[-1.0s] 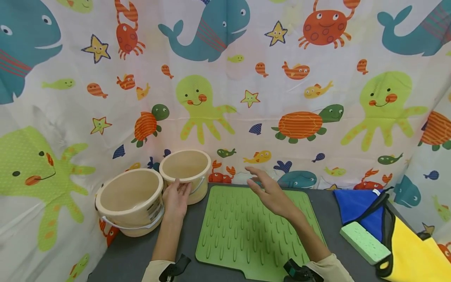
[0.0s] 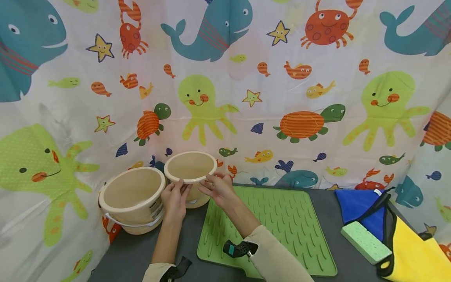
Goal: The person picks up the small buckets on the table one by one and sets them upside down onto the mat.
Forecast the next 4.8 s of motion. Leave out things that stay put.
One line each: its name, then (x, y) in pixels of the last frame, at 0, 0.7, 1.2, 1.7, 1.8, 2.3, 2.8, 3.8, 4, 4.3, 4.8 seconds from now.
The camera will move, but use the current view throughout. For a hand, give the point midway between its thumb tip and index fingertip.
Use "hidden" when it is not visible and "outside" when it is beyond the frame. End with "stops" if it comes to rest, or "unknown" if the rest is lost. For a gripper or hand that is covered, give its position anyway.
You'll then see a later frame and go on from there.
smaller beige plastic bucket: (191, 178) (202, 173) (210, 169) (213, 174) (215, 175) (226, 179) (235, 185) (241, 174) (241, 168) (239, 161) (236, 178)
left hand: (185, 180) (191, 176) (184, 169) (184, 163) (185, 164) (195, 166) (206, 170) (234, 174) (233, 174) (231, 177) (227, 208)
right hand: (212, 172) (223, 170) (239, 169) (245, 170) (246, 172) (254, 161) (260, 160) (258, 176) (257, 177) (255, 180) (254, 205)

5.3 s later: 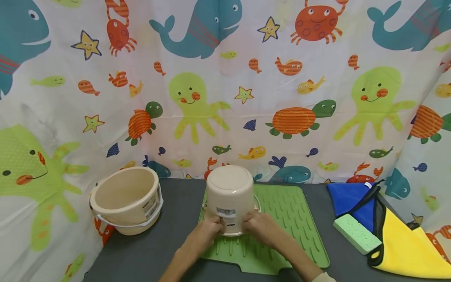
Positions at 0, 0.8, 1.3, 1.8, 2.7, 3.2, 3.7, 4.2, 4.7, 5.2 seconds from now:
larger beige plastic bucket: (127, 201) (127, 201) (127, 201) (127, 201) (127, 201) (129, 201) (149, 197) (156, 197) (158, 189) (188, 178)
left hand: (222, 231) (226, 231) (228, 235) (223, 178) (175, 168) (109, 193) (126, 195) (133, 196) (133, 188) (153, 166)
right hand: (247, 229) (246, 227) (243, 179) (239, 181) (241, 181) (241, 181) (241, 181) (242, 181) (241, 179) (240, 153)

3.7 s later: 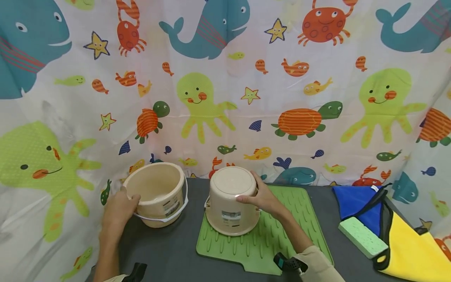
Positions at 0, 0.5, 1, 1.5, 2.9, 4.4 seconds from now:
larger beige plastic bucket: (155, 194) (162, 195) (164, 186) (194, 175) (282, 160) (296, 206)
left hand: (133, 191) (140, 193) (140, 185) (161, 163) (271, 164) (292, 238)
right hand: (246, 181) (247, 181) (246, 179) (245, 153) (306, 163) (313, 241)

